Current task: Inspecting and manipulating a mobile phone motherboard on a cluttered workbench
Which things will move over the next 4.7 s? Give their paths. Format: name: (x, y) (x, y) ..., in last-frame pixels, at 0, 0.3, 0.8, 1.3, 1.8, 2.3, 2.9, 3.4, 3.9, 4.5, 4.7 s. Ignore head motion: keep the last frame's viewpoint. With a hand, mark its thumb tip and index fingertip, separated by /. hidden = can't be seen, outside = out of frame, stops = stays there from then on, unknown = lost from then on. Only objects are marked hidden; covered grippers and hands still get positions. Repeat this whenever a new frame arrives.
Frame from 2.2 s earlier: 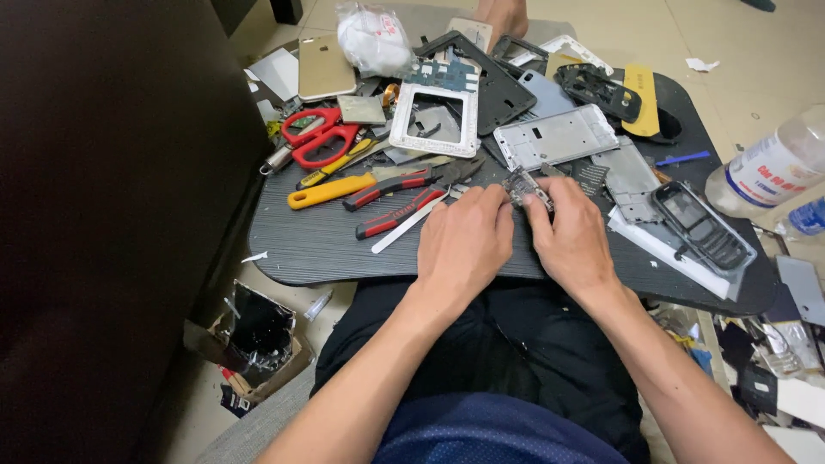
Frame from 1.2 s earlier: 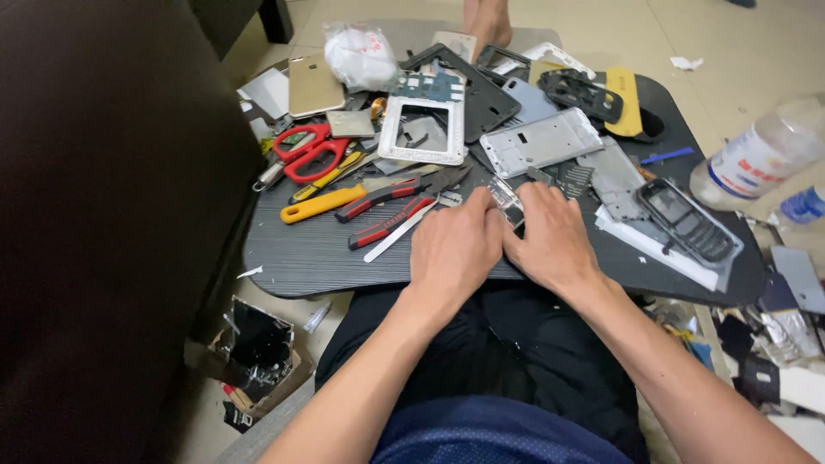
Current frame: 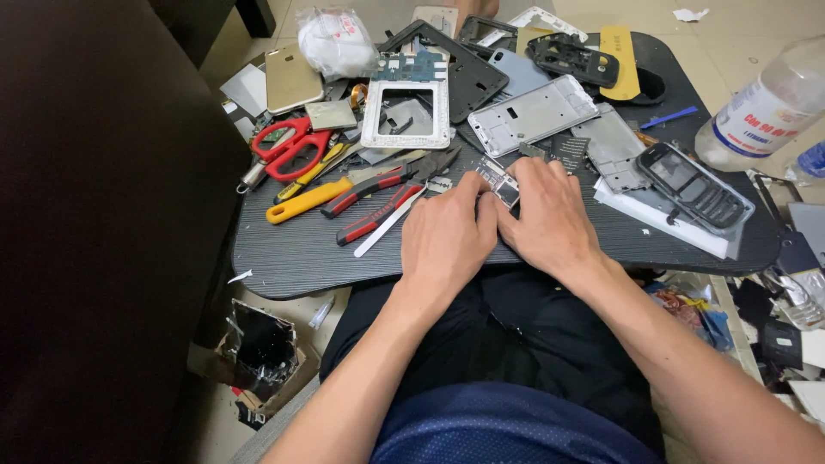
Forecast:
right hand: (489, 197)/(511, 182) (491, 199)/(513, 182) (492, 195)/(509, 182) (490, 192)/(496, 169) stops

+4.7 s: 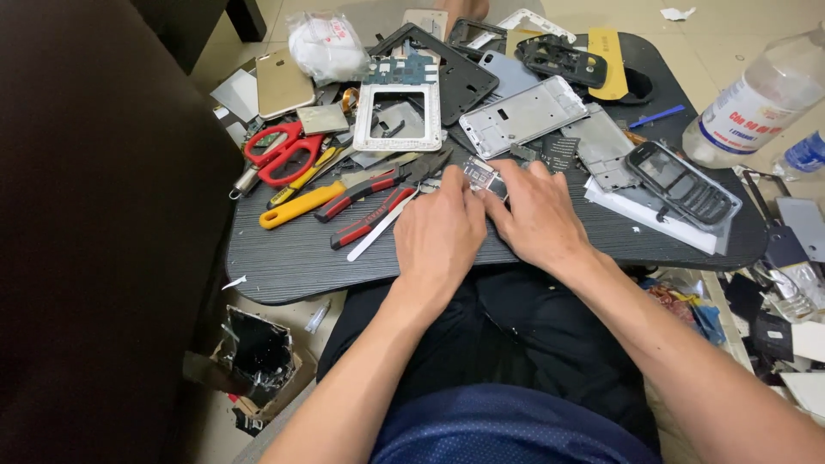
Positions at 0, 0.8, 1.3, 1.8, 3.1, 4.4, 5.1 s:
left hand: (473, 196)/(463, 194) (469, 184)/(471, 179) (476, 188)/(472, 184) (475, 186)/(475, 181) (473, 182)/(470, 181) stops

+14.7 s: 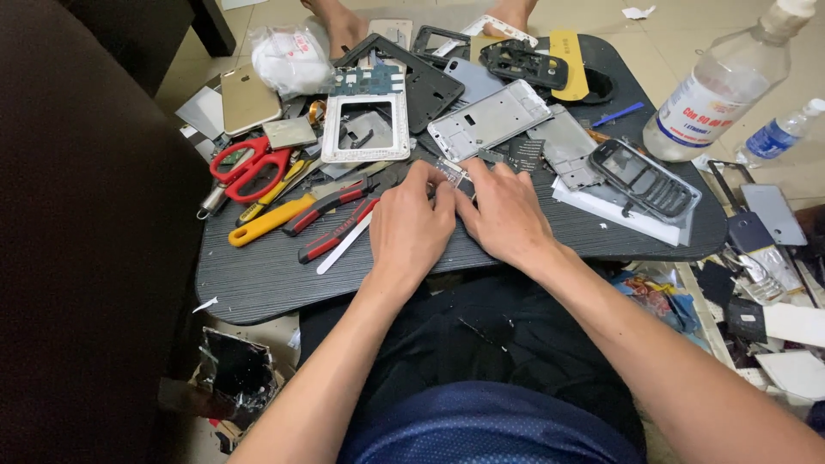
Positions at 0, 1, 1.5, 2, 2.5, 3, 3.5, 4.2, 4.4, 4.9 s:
silver curved tweezers: (349, 237) (349, 237) (349, 237) (349, 237) (349, 237) (349, 237) (349, 237) (341, 240) (381, 214) (380, 222)
left hand: (439, 188)/(439, 186) (442, 192)/(442, 191) (435, 185)/(436, 182) (437, 185)/(437, 182) (439, 184)/(440, 183) (440, 185)/(441, 183) (443, 187)/(442, 187) (425, 222)/(424, 201) (390, 228)/(380, 205) (374, 228)/(371, 219)
right hand: (453, 188)/(461, 176) (453, 192)/(461, 174) (452, 194)/(458, 173) (453, 193)/(459, 173) (453, 193)/(460, 175) (453, 192)/(459, 173) (451, 192)/(459, 175) (464, 199)/(477, 168) (465, 197)/(483, 166) (426, 223)/(431, 215)

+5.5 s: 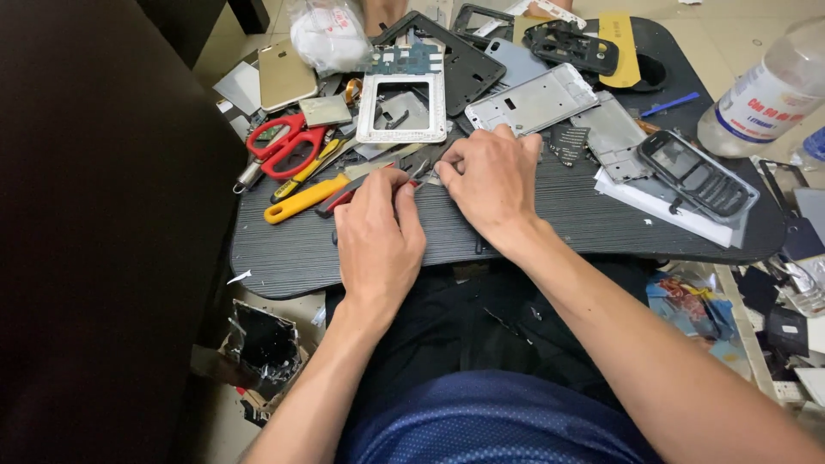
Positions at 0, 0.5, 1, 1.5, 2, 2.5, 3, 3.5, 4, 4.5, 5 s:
silver curved tweezers: (415, 180) (415, 175) (480, 162) (471, 165) (484, 154) (494, 156) (497, 157) (494, 166) (495, 168) (484, 159) hidden
left hand: (407, 186)/(410, 181) (411, 185)/(413, 177) (476, 185)/(475, 158) (472, 185)/(470, 165) (498, 162)/(481, 146) (485, 158)/(483, 156) (495, 164)/(486, 157) (499, 171)/(486, 160) (497, 171)/(487, 165) (480, 160)/(469, 162) (481, 161)/(470, 164)
right hand: (439, 162)/(448, 167) (542, 145)/(547, 145) (549, 164)/(540, 145) (548, 150)/(545, 148) (555, 157)/(533, 144) (528, 166)/(532, 167) (532, 167)/(527, 151) (525, 174)/(524, 171) (522, 175)/(524, 171) (503, 186)/(525, 166) (503, 194)/(524, 166)

